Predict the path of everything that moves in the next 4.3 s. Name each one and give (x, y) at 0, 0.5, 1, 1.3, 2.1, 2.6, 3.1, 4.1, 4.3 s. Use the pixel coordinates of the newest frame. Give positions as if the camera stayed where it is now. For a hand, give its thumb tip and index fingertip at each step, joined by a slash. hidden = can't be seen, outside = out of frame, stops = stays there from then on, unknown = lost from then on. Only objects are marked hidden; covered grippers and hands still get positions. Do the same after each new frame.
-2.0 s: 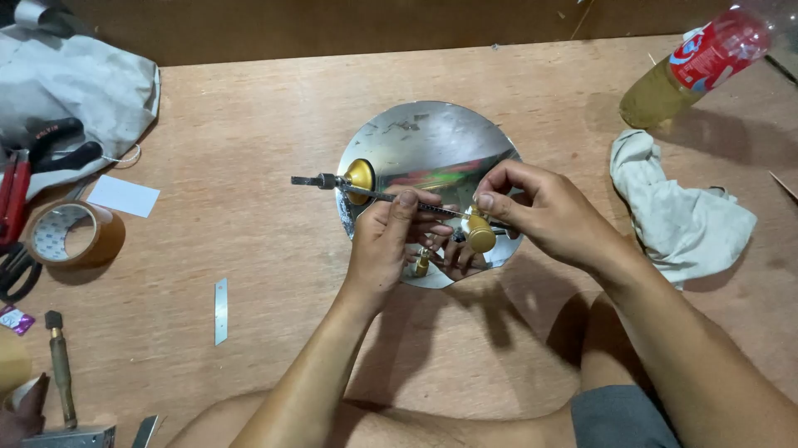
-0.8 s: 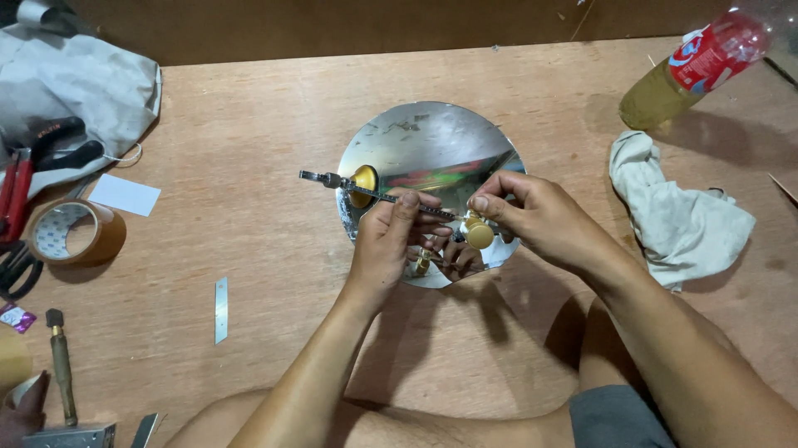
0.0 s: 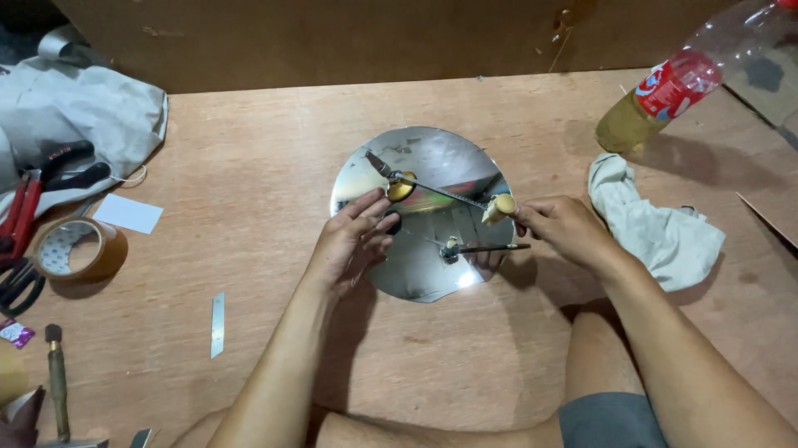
circle glass cutter with gold suction cup and metal rod: (476, 204) (493, 208) (487, 218) (507, 242) (488, 274) (476, 285) (458, 264) (460, 280) (459, 280)
left hand: (376, 222)/(377, 191) (393, 230)/(381, 190) (396, 228)/(388, 191) (427, 228)/(425, 202) (428, 229)/(425, 207) (426, 232)/(423, 210) (421, 206)/(422, 183) (425, 216)/(430, 195) (429, 217)/(432, 186)
right hand: (517, 209)/(527, 238) (534, 208)/(541, 236) (518, 231)/(517, 253) (548, 248)/(551, 273) (521, 307)/(511, 322) (500, 323)/(490, 324) (474, 303)/(462, 304) (507, 275)/(508, 257) (497, 270)/(495, 259)

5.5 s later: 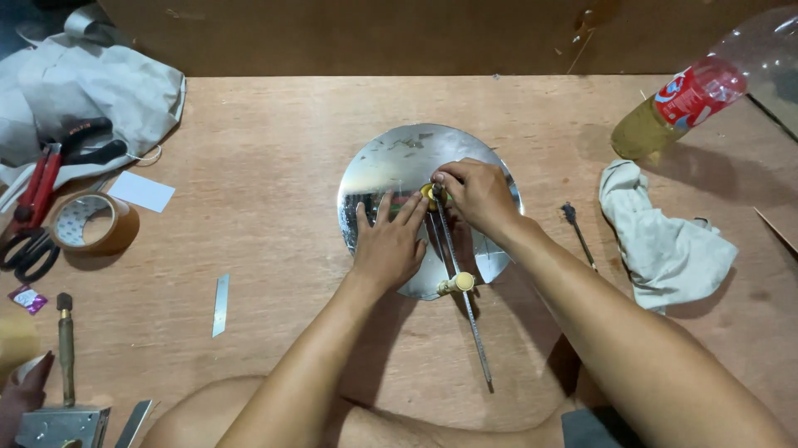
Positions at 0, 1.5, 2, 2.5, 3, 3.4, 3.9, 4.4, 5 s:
circle glass cutter with gold suction cup and metal rod: (458, 271) (456, 275) (464, 281) (523, 236) (510, 167) (501, 150) (495, 152) (503, 148) (515, 249)
left hand: (423, 243)/(425, 201) (424, 246)/(423, 204) (406, 243)/(402, 212) (407, 247)/(403, 214) (405, 239)/(395, 206) (398, 229)/(386, 199) (412, 236)/(404, 204) (414, 246)/(414, 208) (415, 247)/(415, 209)
right hand: (439, 176)/(434, 174) (450, 190)/(442, 203) (471, 306)/(474, 278) (535, 248)/(545, 230) (543, 157)/(539, 139) (527, 132)/(522, 117) (486, 173)/(490, 185) (516, 141)/(521, 126) (522, 256)/(547, 255)

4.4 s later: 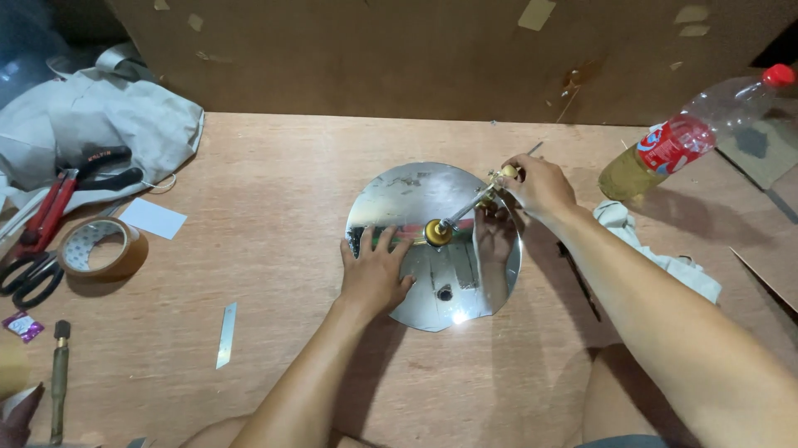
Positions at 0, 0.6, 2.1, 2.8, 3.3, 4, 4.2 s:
circle glass cutter with gold suction cup and metal rod: (491, 188) (505, 283) (480, 282) (433, 251) (446, 254) (439, 248) (438, 239)
left hand: (408, 279)/(408, 242) (409, 280)/(409, 243) (439, 273)/(434, 253) (393, 196)/(410, 207) (404, 199)/(421, 211) (391, 188)/(408, 202) (392, 182)/(411, 197)
right hand: (504, 181)/(508, 168) (512, 290)/(536, 289) (461, 269)/(472, 268) (454, 250)/(454, 243) (466, 234)/(464, 258) (463, 234)/(456, 259) (470, 246)/(462, 258)

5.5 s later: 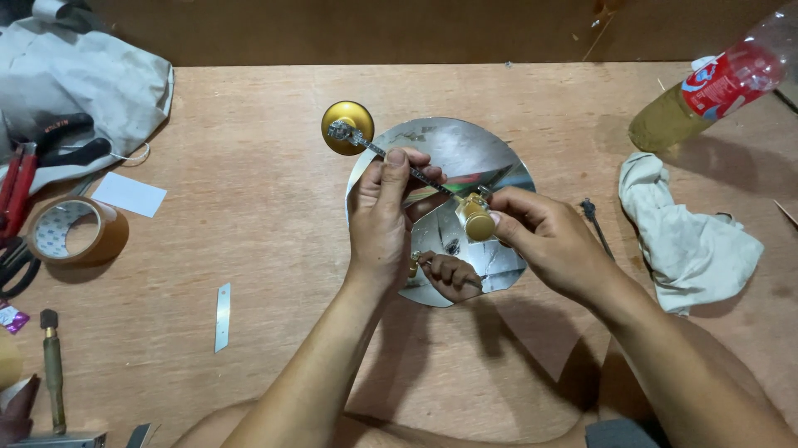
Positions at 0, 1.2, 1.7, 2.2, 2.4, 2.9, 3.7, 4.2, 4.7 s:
circle glass cutter with gold suction cup and metal rod: (456, 197) (452, 195) (453, 196) (454, 202) (454, 201) (458, 213) (458, 220) (475, 258) (507, 220)
left hand: (393, 150)/(422, 162) (395, 155)/(429, 162) (398, 157)/(431, 164) (408, 158)/(435, 167) (405, 158)/(433, 165) (407, 161)/(432, 169) (420, 168)/(440, 176) (453, 203)/(470, 212) (430, 215)/(426, 214)
right hand: (491, 214)/(472, 219) (503, 217)/(476, 210) (501, 217)/(478, 216) (483, 196)/(482, 206) (494, 186)/(478, 181) (487, 195)/(478, 216) (481, 208)/(460, 217) (468, 173)/(477, 172) (532, 195)/(526, 218)

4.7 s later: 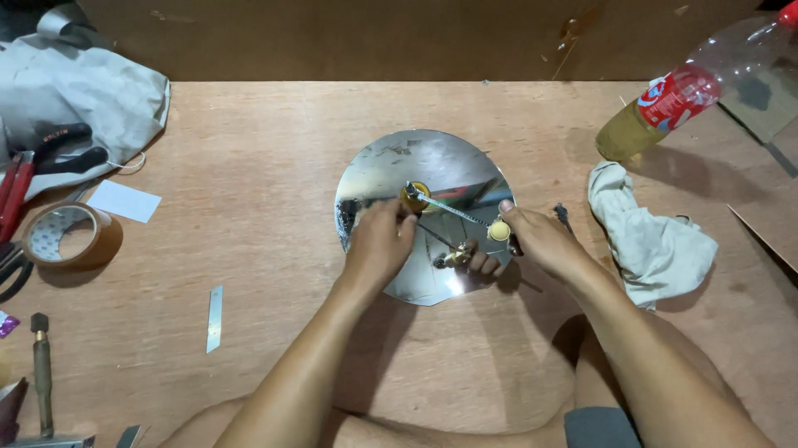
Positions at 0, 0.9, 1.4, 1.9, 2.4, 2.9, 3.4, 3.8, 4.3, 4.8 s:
circle glass cutter with gold suction cup and metal rod: (486, 225) (460, 276) (460, 279) (458, 279) (456, 277) (475, 268) (507, 212) (487, 162) (462, 136) (462, 164)
left hand: (415, 220)/(412, 220) (428, 251)/(428, 201) (429, 250)/(427, 203) (426, 250)/(422, 204) (424, 252)/(419, 207) (394, 234)/(387, 198) (393, 231)/(382, 196) (387, 219)/(374, 195) (360, 207)/(357, 188) (353, 218)/(333, 199)
right hand: (509, 203)/(504, 225) (474, 259)/(468, 270) (453, 198)/(450, 183) (433, 187)/(426, 193) (419, 182)/(416, 188) (477, 284)/(477, 277) (526, 211)/(532, 204) (505, 137)/(510, 137) (470, 113)/(455, 108) (529, 186)/(527, 172)

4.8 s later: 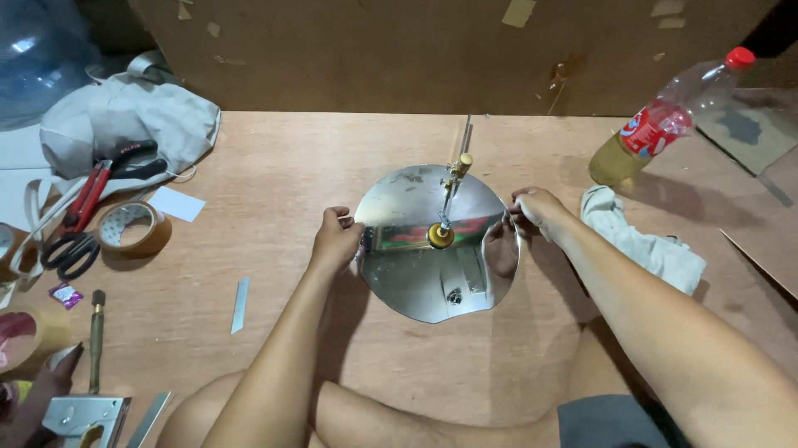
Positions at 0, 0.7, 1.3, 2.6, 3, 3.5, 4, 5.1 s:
circle glass cutter with gold suction cup and metal rod: (456, 178) (456, 178) (456, 178) (364, 253) (398, 320) (448, 324) (434, 315) (372, 270)
left hand: (361, 226)/(345, 212) (370, 268)/(339, 252) (364, 259)/(333, 244) (280, 302)/(277, 296) (307, 327)/(301, 318) (329, 333)/(325, 324) (407, 318)/(398, 304) (362, 281)/(362, 251)
right hand: (514, 203)/(514, 193) (529, 231)/(529, 225) (512, 236)/(513, 230) (387, 229)/(353, 232) (410, 299)/(392, 313) (477, 318)/(442, 320) (471, 295)/(445, 285) (427, 229)/(419, 234)

